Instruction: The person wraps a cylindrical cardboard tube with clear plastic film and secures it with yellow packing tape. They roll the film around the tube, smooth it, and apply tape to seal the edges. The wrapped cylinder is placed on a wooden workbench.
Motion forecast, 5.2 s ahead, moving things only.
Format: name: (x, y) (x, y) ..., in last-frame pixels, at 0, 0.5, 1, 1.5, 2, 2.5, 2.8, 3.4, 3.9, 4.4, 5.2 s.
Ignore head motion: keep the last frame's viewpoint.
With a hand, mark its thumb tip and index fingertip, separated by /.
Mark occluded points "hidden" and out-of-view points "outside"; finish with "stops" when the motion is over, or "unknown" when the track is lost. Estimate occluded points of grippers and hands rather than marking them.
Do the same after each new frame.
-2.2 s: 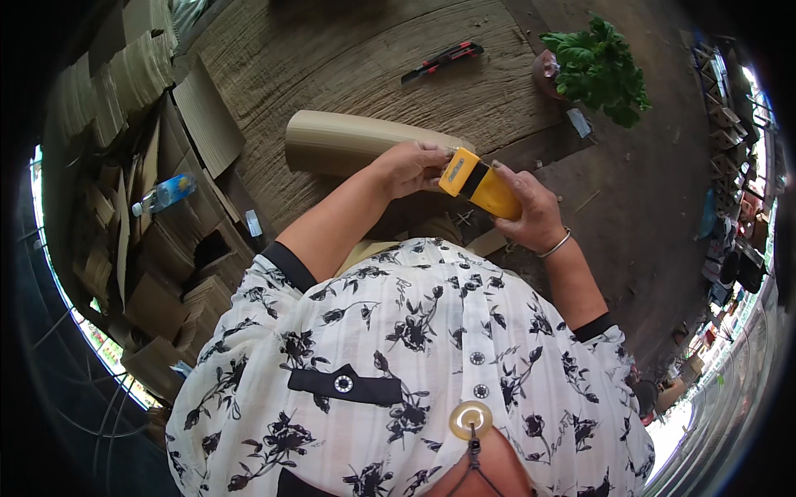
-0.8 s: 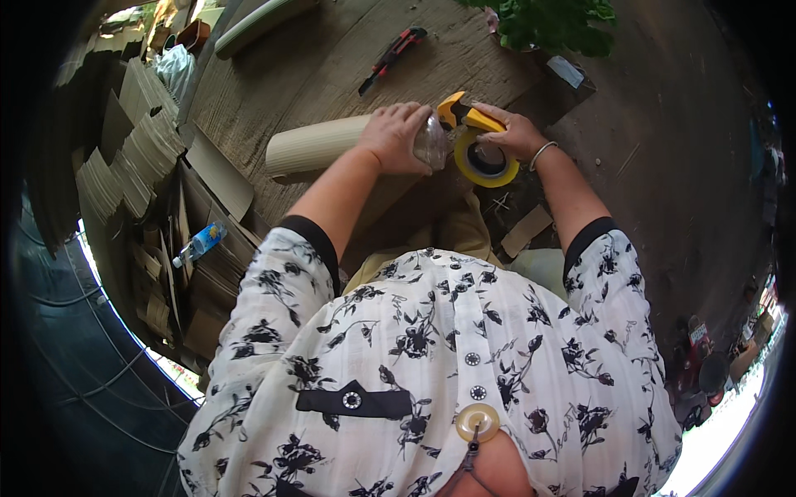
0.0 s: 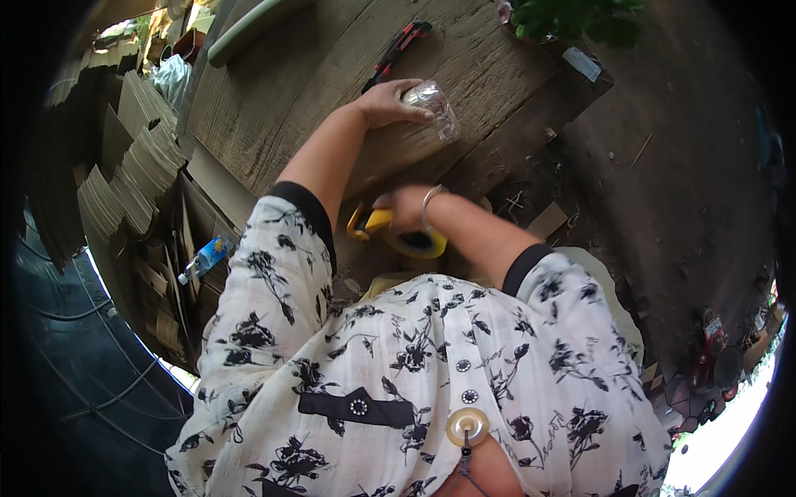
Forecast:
rolled brown cardboard tube: (392, 147) (361, 138) (383, 151) (406, 161) (435, 191) (449, 209) (439, 211) (439, 211) (451, 194) (439, 196) (382, 210)
yellow tape dispenser with tape roll: (400, 230) (481, 241) (515, 228) (518, 209) (544, 149) (535, 158) (525, 190) (522, 176) (515, 183) (497, 169) (453, 188)
left hand: (429, 120)/(422, 86) (390, 150)/(374, 108) (308, 167)/(310, 152) (392, 114)/(398, 89) (389, 173)/(397, 152) (433, 243)/(446, 220) (439, 165)/(471, 175) (345, 172)/(344, 179) (436, 221)/(435, 220) (408, 259)/(404, 205) (353, 258)/(345, 220)
right hand: (392, 232)/(378, 209) (484, 249)/(477, 209) (527, 258)/(534, 209) (523, 241)/(538, 196) (550, 174)/(568, 127) (548, 192)/(559, 130) (548, 215)/(542, 157) (556, 194)/(515, 141) (541, 189)/(489, 146) (504, 170)/(458, 138) (460, 192)/(420, 156)

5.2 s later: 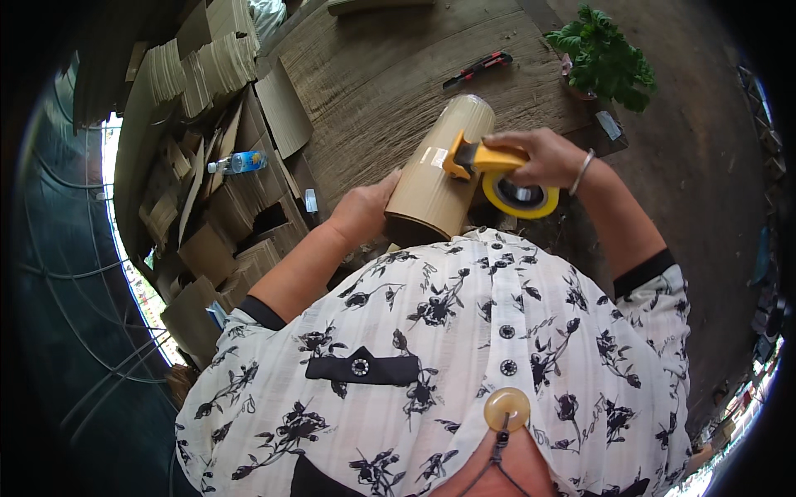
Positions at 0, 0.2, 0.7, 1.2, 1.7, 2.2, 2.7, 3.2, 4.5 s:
rolled brown cardboard tube: (438, 170) (421, 165) (407, 163) (390, 163) (389, 135) (407, 156) (386, 116) (386, 116) (366, 110)
yellow tape dispenser with tape roll: (504, 173) (494, 200) (447, 181) (458, 195) (462, 124) (536, 144) (545, 148) (533, 151) (510, 140)
small white label: (310, 200) (310, 200) (310, 200) (310, 200) (310, 200) (310, 200) (310, 200) (338, 196) (432, 141)
left hand: (388, 207)/(396, 171) (386, 217)/(383, 186) (368, 216)/(368, 188) (384, 236)/(381, 217) (366, 177)/(375, 176) (370, 166)/(374, 154) (331, 155)/(357, 139) (354, 203)/(334, 193) (314, 101)/(320, 87)
right hand: (509, 176)/(487, 140) (505, 215)/(491, 173) (461, 193)/(447, 160) (481, 202)/(477, 194) (471, 125)/(486, 111) (545, 142)/(544, 136) (561, 138)/(576, 121) (551, 183)/(549, 162) (475, 47)/(477, 40)

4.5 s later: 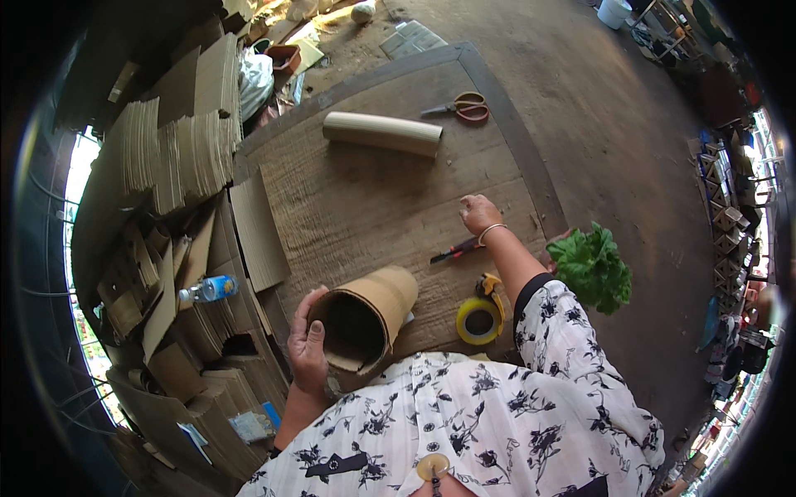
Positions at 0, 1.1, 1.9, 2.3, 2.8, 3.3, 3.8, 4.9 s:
rolled brown cardboard tube: (363, 319) (390, 309) (399, 340) (412, 354) (423, 306) (442, 311) (440, 315) (409, 314)
red-handled scissors: (459, 108) (519, 166) (476, 349) (484, 365) (481, 363) (488, 355) (490, 357) (462, 344)
left hand: (317, 320)/(318, 292) (349, 296)/(362, 263) (356, 346)/(361, 315) (375, 364)/(382, 351) (387, 321)/(383, 294) (433, 336)/(415, 307) (429, 342)/(423, 312) (373, 305)/(375, 293)
right hand: (460, 211)/(462, 201) (521, 158)/(516, 153) (481, 354)/(482, 332) (477, 363)/(488, 343) (470, 366)/(498, 339) (490, 347)/(514, 345) (498, 336)/(516, 335) (470, 317)/(494, 312)

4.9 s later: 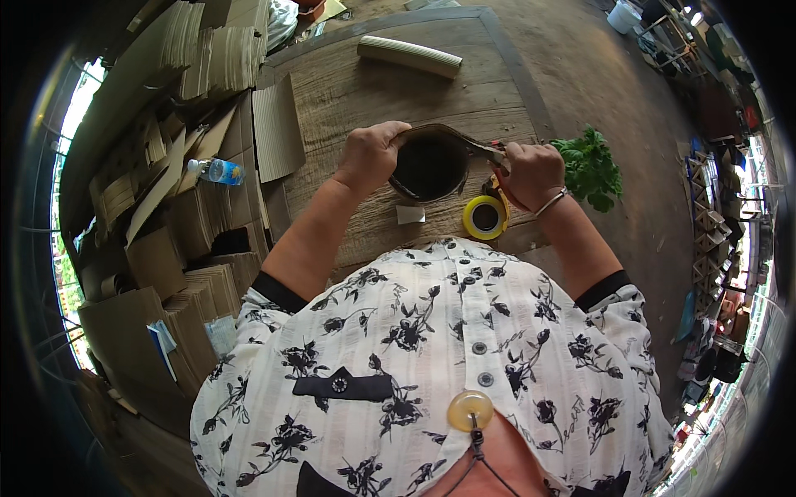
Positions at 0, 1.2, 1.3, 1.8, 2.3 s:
rolled brown cardboard tube: (429, 164) (435, 154) (435, 155) (446, 161) (451, 168)
left hand: (403, 135)/(406, 125) (422, 125)/(424, 113) (423, 123)/(424, 111) (428, 129)/(429, 120) (437, 135)/(441, 126)
right hand: (490, 165)/(512, 163) (487, 149)/(509, 146) (495, 160)/(516, 156) (508, 164)/(522, 155) (503, 153)/(520, 150)

